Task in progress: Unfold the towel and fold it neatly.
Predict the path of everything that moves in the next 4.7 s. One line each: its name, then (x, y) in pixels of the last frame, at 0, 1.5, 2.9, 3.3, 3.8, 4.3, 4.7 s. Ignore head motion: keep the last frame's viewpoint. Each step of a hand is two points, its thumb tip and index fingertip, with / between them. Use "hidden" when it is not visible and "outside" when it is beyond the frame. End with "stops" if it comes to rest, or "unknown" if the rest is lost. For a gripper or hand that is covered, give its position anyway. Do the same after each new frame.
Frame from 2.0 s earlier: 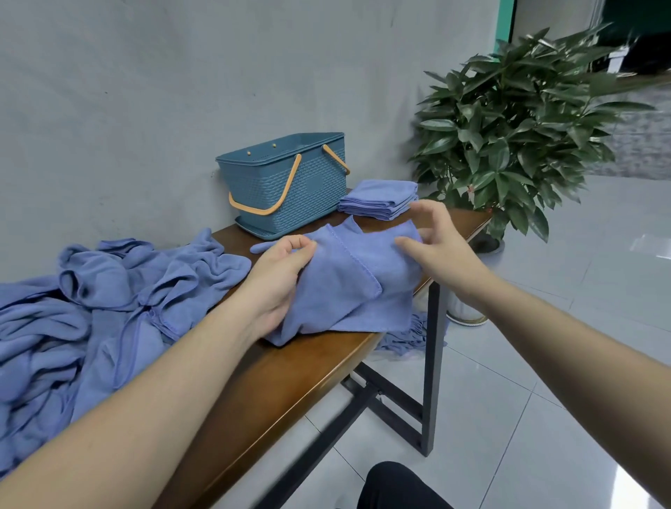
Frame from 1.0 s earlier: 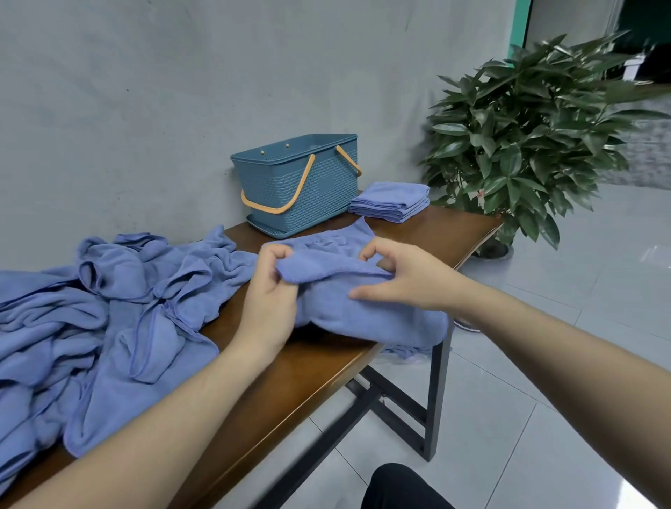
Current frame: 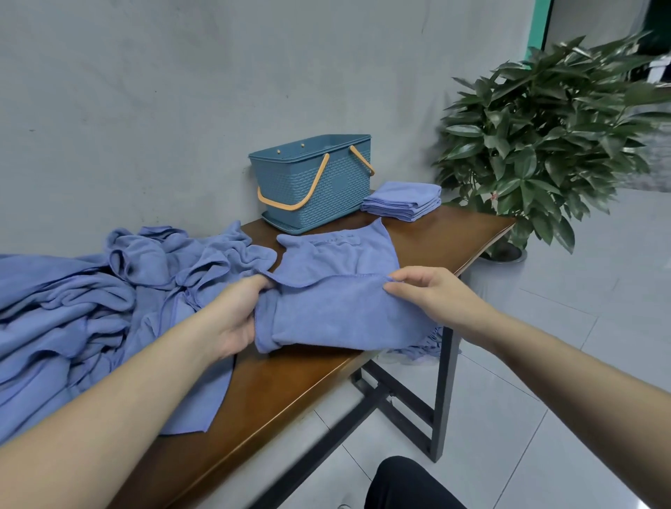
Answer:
blue towel: (338, 294) (338, 271) (343, 285) (334, 261) (330, 264) (331, 262) (335, 267)
left hand: (283, 284)/(295, 280) (279, 225)/(281, 217) (289, 233)/(287, 229) (296, 267)/(281, 268) (273, 295)/(264, 287) (260, 277)/(256, 284) (283, 300)/(279, 286)
right hand: (383, 284)/(382, 289) (369, 215)/(366, 206) (388, 225)/(380, 223) (384, 252)/(379, 243) (384, 305)/(379, 295) (411, 289)/(405, 283) (414, 288)/(411, 281)

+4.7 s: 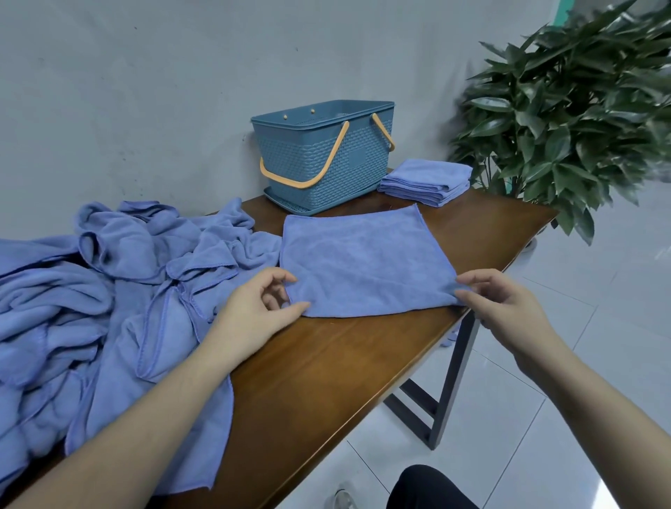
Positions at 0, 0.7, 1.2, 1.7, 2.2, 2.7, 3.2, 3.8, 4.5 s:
blue towel: (365, 262) (371, 261) (376, 269) (384, 270) (398, 298) (385, 276) (377, 282) (376, 279) (367, 284)
left hand: (300, 300)/(296, 285) (265, 304)/(289, 299) (306, 314)/(317, 296) (301, 310)/(307, 311) (277, 287)/(300, 298) (306, 263)/(311, 226) (305, 271)/(304, 253) (323, 318)/(328, 299) (311, 274)/(323, 272)
right hand: (459, 291)/(456, 283) (485, 281)/(488, 278) (480, 321)/(465, 298) (496, 297)/(489, 295) (506, 269)/(500, 266) (461, 241)/(447, 214) (448, 250)/(436, 241) (490, 285)/(472, 277) (436, 272)/(427, 253)

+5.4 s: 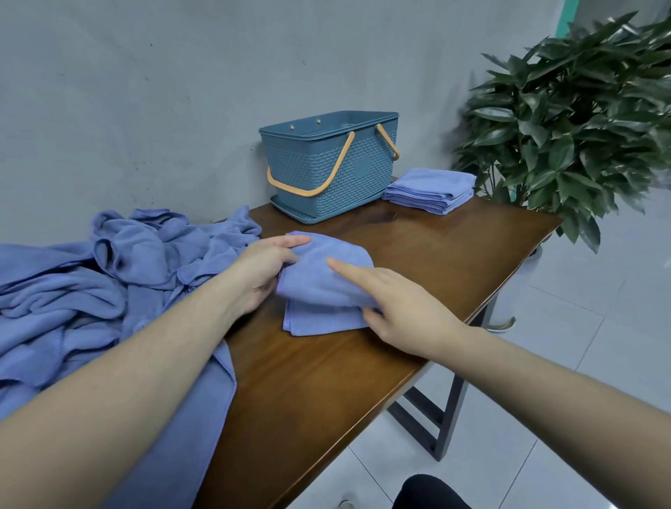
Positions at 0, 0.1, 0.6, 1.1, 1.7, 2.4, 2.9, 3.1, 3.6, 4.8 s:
blue towel: (325, 281) (325, 282) (336, 288) (340, 291) (388, 232) (429, 170) (421, 169) (436, 170) stops
blue towel with printed lettering: (215, 259) (215, 259) (215, 259) (215, 259) (215, 259) (215, 259) (215, 259) (215, 259) (215, 259) (308, 300)
left hand: (297, 264)/(312, 242) (298, 266)/(308, 245) (307, 284)/(315, 276) (317, 294)/(327, 282) (365, 227)/(361, 199) (422, 173)/(407, 163) (401, 192)/(402, 183) (371, 217)/(373, 209) (231, 299)/(231, 292) (280, 359)/(281, 303)
right hand: (373, 305)/(332, 267) (375, 305)/(341, 290) (367, 275)/(358, 271) (350, 285)/(347, 246) (405, 228)/(388, 195) (456, 156)/(453, 145) (433, 177)/(422, 172) (391, 206)/(379, 189) (260, 295)/(241, 263) (321, 350)/(306, 341)

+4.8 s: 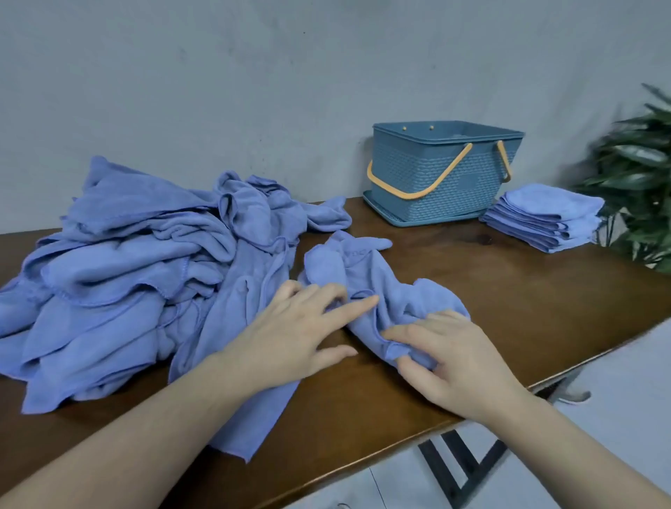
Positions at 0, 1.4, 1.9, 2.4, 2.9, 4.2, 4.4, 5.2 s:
blue towel with printed lettering: (383, 299) (392, 318) (414, 349) (415, 352) (418, 353) (412, 342) (408, 344) (395, 339)
left hand: (355, 346)/(368, 294) (379, 297)/(372, 298) (367, 280)/(363, 278) (368, 270)/(362, 251) (388, 245)/(393, 256) (372, 244)/(368, 245) (352, 242)/(354, 242) (352, 241)/(355, 241)
right hand: (399, 351)/(384, 337) (416, 418)/(387, 344) (380, 286)/(372, 282) (404, 268)/(406, 266) (458, 248)/(450, 240) (418, 257)/(415, 259) (426, 240)/(424, 225) (433, 254)/(437, 256)

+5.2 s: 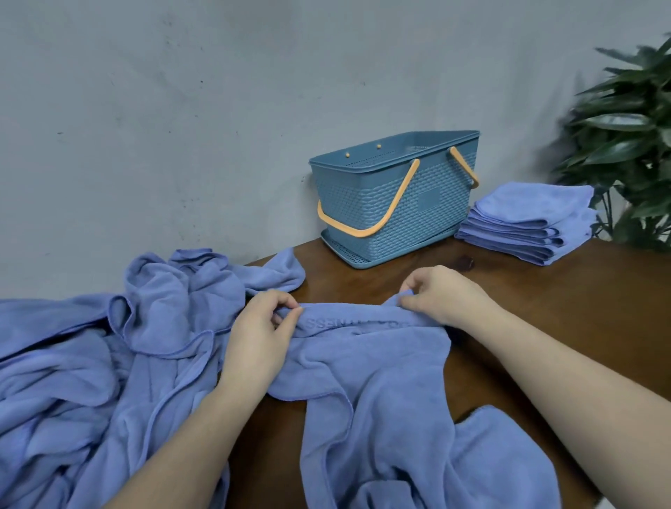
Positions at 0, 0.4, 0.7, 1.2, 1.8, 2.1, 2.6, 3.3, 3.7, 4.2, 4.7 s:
blue towel with printed lettering: (388, 404) (390, 390) (389, 385) (392, 376) (389, 439) (372, 483) outside (356, 486) (354, 508) outside (357, 455)
left hand: (295, 310)/(296, 312) (293, 295)/(299, 282) (301, 290)/(290, 258) (318, 292)/(319, 269) (351, 447)/(322, 441) (311, 493)/(294, 463) outside (319, 453)/(313, 446) outside (301, 491)/outside (262, 341)/(276, 348)
right hand: (402, 300)/(407, 301) (418, 270)/(414, 257) (407, 284)/(410, 282) (390, 281)/(383, 269) (418, 388)/(419, 373) (442, 492)/(430, 436) (463, 507)/outside outside (472, 447)/(466, 476) (479, 451)/(455, 473) (442, 367)/(432, 314)

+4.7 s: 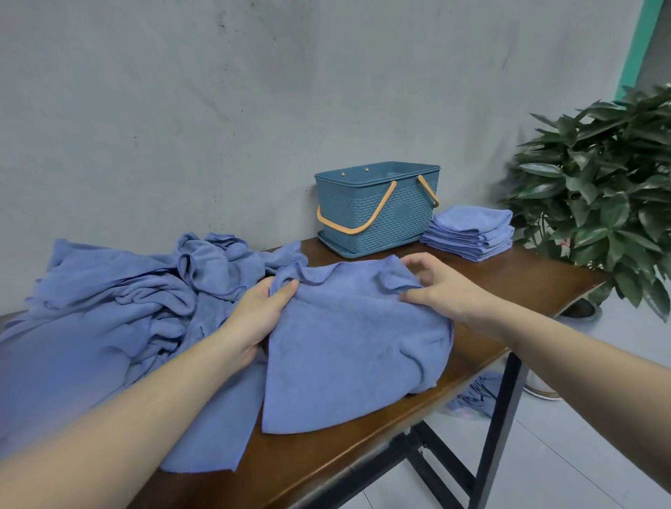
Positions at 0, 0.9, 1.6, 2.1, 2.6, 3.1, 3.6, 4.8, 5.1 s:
blue towel with printed lettering: (351, 341) (343, 324) (340, 324) (334, 290) (336, 298) (339, 297) (357, 299) (367, 328) (357, 331)
left hand: (297, 277)/(302, 287) (275, 279)/(301, 280) (297, 270)/(293, 262) (367, 313)/(370, 320) (381, 341)/(383, 321) (382, 329)/(380, 317) (378, 337)/(388, 330) (334, 372)/(339, 377) (325, 404)/(314, 399)
right hand: (401, 300)/(398, 271) (414, 265)/(395, 266) (390, 262)/(383, 256) (403, 298)/(417, 298) (402, 331)/(406, 330) (414, 323)/(414, 321) (451, 303)/(447, 302) (439, 379)/(424, 358) (420, 380)/(410, 376)

